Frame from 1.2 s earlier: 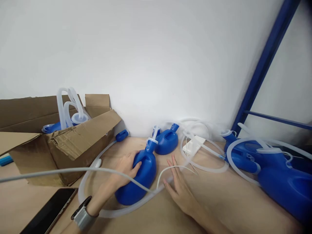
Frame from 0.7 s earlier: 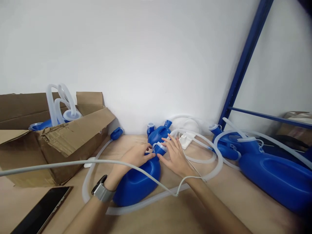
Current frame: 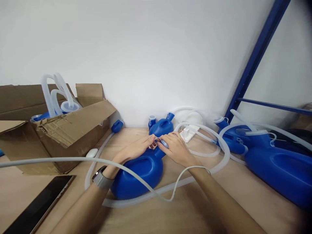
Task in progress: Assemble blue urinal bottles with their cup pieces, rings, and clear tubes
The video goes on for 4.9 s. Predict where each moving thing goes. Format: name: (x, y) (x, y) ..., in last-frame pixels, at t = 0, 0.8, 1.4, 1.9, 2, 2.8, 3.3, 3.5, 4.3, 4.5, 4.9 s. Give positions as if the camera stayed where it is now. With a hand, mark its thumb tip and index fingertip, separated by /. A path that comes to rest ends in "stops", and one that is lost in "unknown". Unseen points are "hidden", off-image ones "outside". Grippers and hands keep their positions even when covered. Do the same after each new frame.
blue urinal bottle: (139, 174) (140, 177) (138, 174) (130, 169) (129, 169) (129, 169) (133, 162) (144, 161) (169, 157) stops
white plastic ring: (164, 143) (165, 146) (167, 149) (155, 147) (154, 145) (155, 148) (155, 151) (155, 158) (151, 160) (149, 158) (148, 158)
left hand: (157, 137)/(157, 145) (163, 165)/(159, 147) (160, 166)/(158, 152) (148, 164)/(146, 148) (148, 164)/(147, 148) (148, 163)/(147, 146) (146, 161)/(149, 146) (147, 156)/(152, 148) (154, 167)/(146, 168) (153, 166)/(142, 168) (152, 166)/(140, 167)
right hand: (157, 142)/(160, 143) (161, 139)/(162, 144) (177, 124)/(174, 136) (152, 158)/(156, 151) (150, 149)/(153, 153) (152, 144)/(152, 153) (155, 153)/(158, 151) (154, 176)/(150, 145) (149, 160)/(148, 152) (148, 161)/(145, 151) (144, 164)/(145, 151)

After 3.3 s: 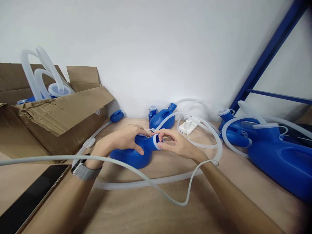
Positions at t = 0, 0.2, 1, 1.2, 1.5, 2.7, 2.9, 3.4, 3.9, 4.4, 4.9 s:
blue urinal bottle: (133, 153) (145, 152) (171, 148) (172, 148) (174, 149) (177, 151) stops
white plastic ring: (156, 142) (156, 149) (152, 151) (149, 150) (149, 149) (151, 145) (150, 145) (151, 143) (152, 143) (150, 144) (149, 145)
left hand: (146, 152)/(149, 137) (148, 147)/(153, 139) (155, 159)/(147, 159) (154, 157)/(142, 160) (154, 157)/(140, 158) (146, 152)/(144, 153) (144, 154)/(143, 153) (144, 152)/(143, 150) (148, 153)/(145, 152) (148, 153)/(144, 152) (145, 155)/(143, 154)
right hand: (156, 144)/(160, 142) (155, 168)/(151, 135) (150, 151)/(149, 143) (148, 152)/(145, 142) (145, 155)/(145, 141) (152, 148)/(151, 145) (153, 149)/(150, 146) (150, 146)/(151, 142) (154, 146)/(153, 142) (153, 147)/(152, 143) (152, 148)/(150, 144)

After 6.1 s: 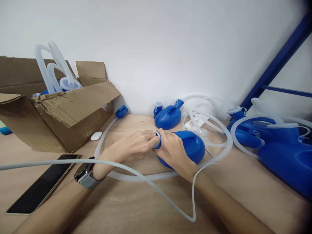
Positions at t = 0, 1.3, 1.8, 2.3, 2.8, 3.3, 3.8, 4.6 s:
blue cup piece with handle: (122, 112) (122, 112) (122, 112) (133, 115) (144, 130) (145, 130) (139, 134) (137, 141)
clear corrugated tube: (162, 175) (162, 175) (163, 174) (149, 198) (141, 225) (156, 229) (162, 233) (172, 227)
white plastic ring: (156, 139) (140, 146) (140, 146) (140, 146) (140, 146) (140, 146) (140, 146) hidden
white plastic ring: hidden hidden hidden hidden hidden hidden (151, 125) (152, 134)
left hand: (150, 145)/(149, 143) (142, 136)/(141, 136) (122, 126)/(113, 122) (117, 121)/(117, 121) (119, 133)/(121, 130) (126, 140)/(122, 148) (131, 138)/(129, 144) (127, 141)/(119, 150)
right hand: (156, 143)/(156, 138) (152, 146)/(157, 131) (154, 141)/(159, 126) (156, 139)/(157, 123) (146, 135)/(148, 132) (148, 127)/(148, 128) (144, 138)/(149, 135) (152, 133)/(148, 133)

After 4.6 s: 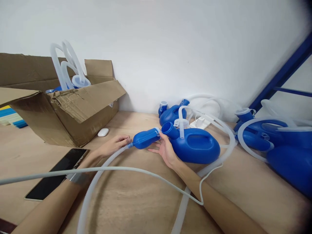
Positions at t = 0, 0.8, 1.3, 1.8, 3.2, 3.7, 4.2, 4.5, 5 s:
blue cup piece with handle: (145, 138) (146, 140) (145, 139) (139, 142) (146, 147) (145, 147) (138, 138) (138, 140) (139, 144)
clear corrugated tube: (179, 221) (178, 222) (179, 221) (169, 221) stops
white plastic ring: (158, 132) (159, 133) (159, 133) hidden hidden (161, 148) (153, 135) (153, 138) (154, 143)
translucent cap with strap: (157, 133) (159, 134) (157, 134) (153, 139) (161, 141) (165, 146) (162, 148) stops
left hand: (134, 138)/(126, 147) (132, 142)/(123, 151) (136, 143)/(137, 144) unknown
right hand: (159, 131)/(154, 131) (158, 131)/(157, 133) (157, 132)/(157, 129) (151, 140)/(151, 139) (165, 133)/(160, 144) (175, 129)/(164, 141) unknown

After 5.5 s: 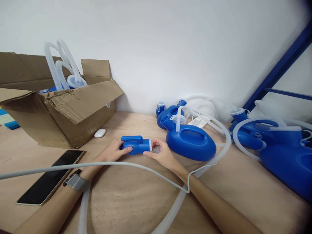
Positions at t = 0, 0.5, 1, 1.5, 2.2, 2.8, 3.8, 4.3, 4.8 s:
blue cup piece with handle: (136, 146) (136, 147) (136, 147) (130, 138) (132, 138) (143, 142) (149, 140) (150, 141) (152, 141)
clear corrugated tube: (165, 222) (165, 222) (165, 222) (165, 222) (165, 222) (165, 222) (159, 225) (160, 227) (164, 229)
white plastic ring: (151, 145) (152, 147) (154, 149) (159, 147) (156, 143) hidden hidden hidden hidden
left hand: (133, 146)/(130, 146) (133, 146)/(130, 147) (131, 147)/(127, 148) (126, 138)/(122, 138) (130, 142)/(129, 136) (138, 145)/(137, 133) (137, 144)/(137, 139) (142, 148)/(136, 148) (145, 149)/(137, 153)
right hand: (143, 152)/(150, 149) (143, 152)/(143, 145) (142, 154)/(156, 154) (153, 146)/(157, 148) (156, 147)/(153, 144) (154, 145)/(153, 132) (159, 139)/(160, 130) (161, 138)/(160, 129) (163, 136)/(161, 129)

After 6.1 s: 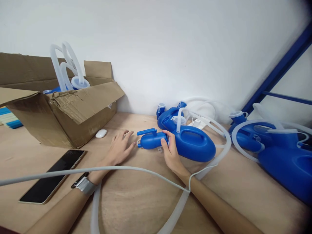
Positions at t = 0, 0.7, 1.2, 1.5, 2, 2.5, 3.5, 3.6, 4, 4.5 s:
blue cup piece with handle: (153, 140) (144, 147) (142, 148) (142, 149) (143, 151) (144, 153) stops
white plastic ring: hidden (160, 147) (158, 146) (158, 148) (158, 149) (158, 153) stops
left hand: (136, 142)/(133, 132) (149, 156)/(142, 139) (148, 156)/(141, 139) (148, 157)/(141, 141) (147, 159)/(140, 141) (145, 159)/(144, 145) (145, 160)/(143, 145) stops
right hand: (163, 138)/(163, 131) (152, 150)/(154, 137) (150, 149)/(153, 133) (149, 149)/(148, 137) (147, 149)/(148, 142) (143, 157)/(148, 144) (143, 158)/(148, 142) (142, 159)/(147, 143) stops

